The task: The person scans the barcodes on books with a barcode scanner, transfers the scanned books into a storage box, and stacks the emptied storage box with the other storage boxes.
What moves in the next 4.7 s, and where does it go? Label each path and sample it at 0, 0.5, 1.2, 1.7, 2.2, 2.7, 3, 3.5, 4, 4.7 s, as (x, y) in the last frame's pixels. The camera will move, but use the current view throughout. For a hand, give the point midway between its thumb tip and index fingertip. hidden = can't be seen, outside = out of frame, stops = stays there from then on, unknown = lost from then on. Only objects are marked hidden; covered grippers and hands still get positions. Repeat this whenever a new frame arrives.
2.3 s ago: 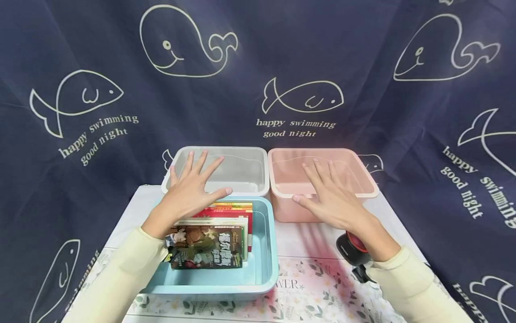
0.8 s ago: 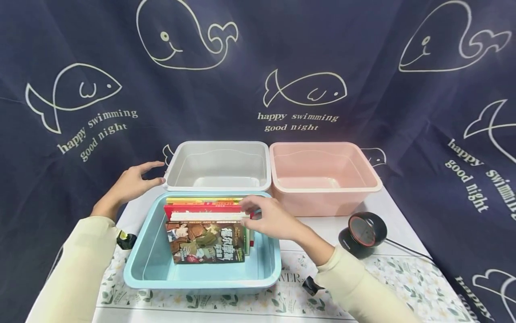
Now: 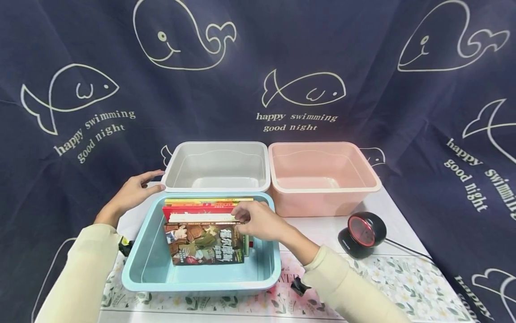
brown illustrated book: (205, 244) (204, 244) (201, 248) (204, 242) (211, 215) (260, 192) (298, 201) (346, 232) (361, 274) (355, 257)
right hand: (238, 223) (235, 226) (226, 235) (229, 224) (250, 200) (302, 185) (344, 198) (397, 241) (405, 286) (405, 270)

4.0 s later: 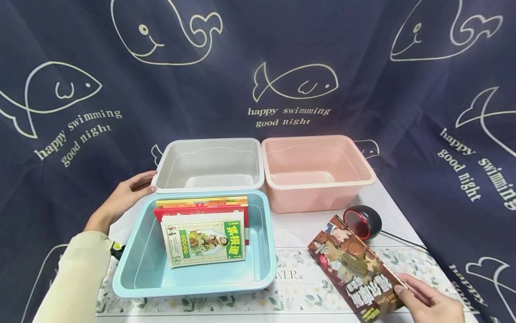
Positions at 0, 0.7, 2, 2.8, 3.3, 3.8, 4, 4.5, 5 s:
brown illustrated book: (357, 269) (350, 253) (255, 148) (208, 161) (202, 179) (197, 184) (202, 186) hidden hidden
right hand: (400, 280) (401, 264) (292, 140) (239, 145) (229, 169) (223, 181) (224, 184) (225, 187) (220, 176)

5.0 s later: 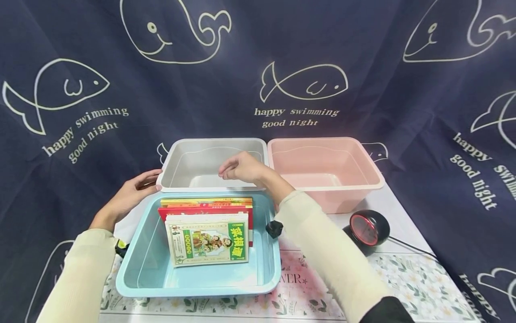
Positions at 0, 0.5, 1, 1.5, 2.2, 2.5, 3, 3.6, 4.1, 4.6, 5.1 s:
cream book with green and yellow title: (209, 243) (209, 243) (209, 243) (198, 250) (196, 264) (197, 264) (196, 265) (198, 247) (221, 203) (292, 195) (349, 234)
right hand: (226, 177) (237, 207) (243, 220) (236, 224) (226, 240) (223, 250) (221, 255) (225, 229) (262, 190) (338, 191) (396, 239)

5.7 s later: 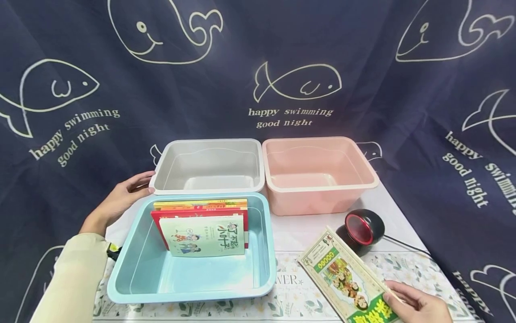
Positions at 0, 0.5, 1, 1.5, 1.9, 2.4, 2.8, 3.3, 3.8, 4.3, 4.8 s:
cream book with green and yellow title: (348, 282) (350, 250) (319, 173) (257, 139) (220, 141) (206, 169) (202, 184) (201, 188) hidden hidden hidden
right hand: (388, 289) (392, 255) (366, 175) (295, 135) (250, 134) (229, 160) (225, 182) (226, 186) (226, 189) (227, 174) (241, 209)

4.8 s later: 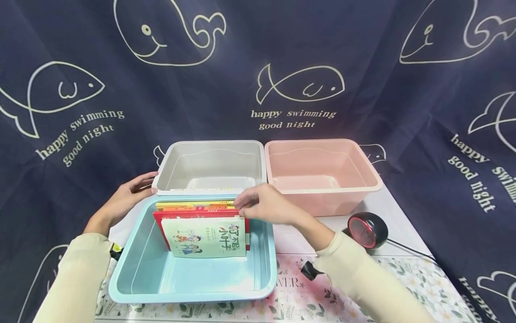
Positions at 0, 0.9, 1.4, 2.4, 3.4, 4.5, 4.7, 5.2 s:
pale green book with cartoon children: (206, 238) (206, 238) (205, 238) (200, 243) (220, 183) (361, 257) (360, 274) (358, 284)
right hand: (242, 211) (238, 220) (235, 222) (222, 234) (255, 179) (400, 262) (392, 279) (388, 291)

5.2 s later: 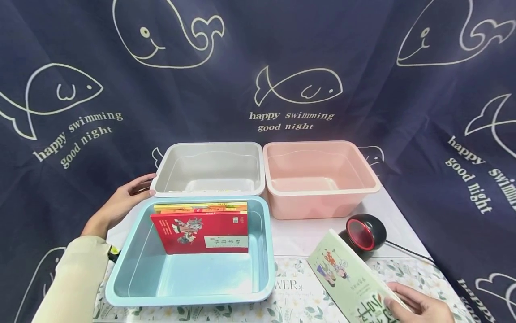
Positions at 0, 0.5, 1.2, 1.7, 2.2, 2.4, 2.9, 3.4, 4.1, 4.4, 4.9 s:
pale green book with cartoon children: (356, 286) (341, 226) (250, 143) (210, 167) (203, 182) (201, 185) stops
right hand: (386, 293) (381, 230) (282, 142) (233, 155) (224, 176) (223, 183) (223, 188) (220, 188) (233, 193) (241, 211) (239, 213)

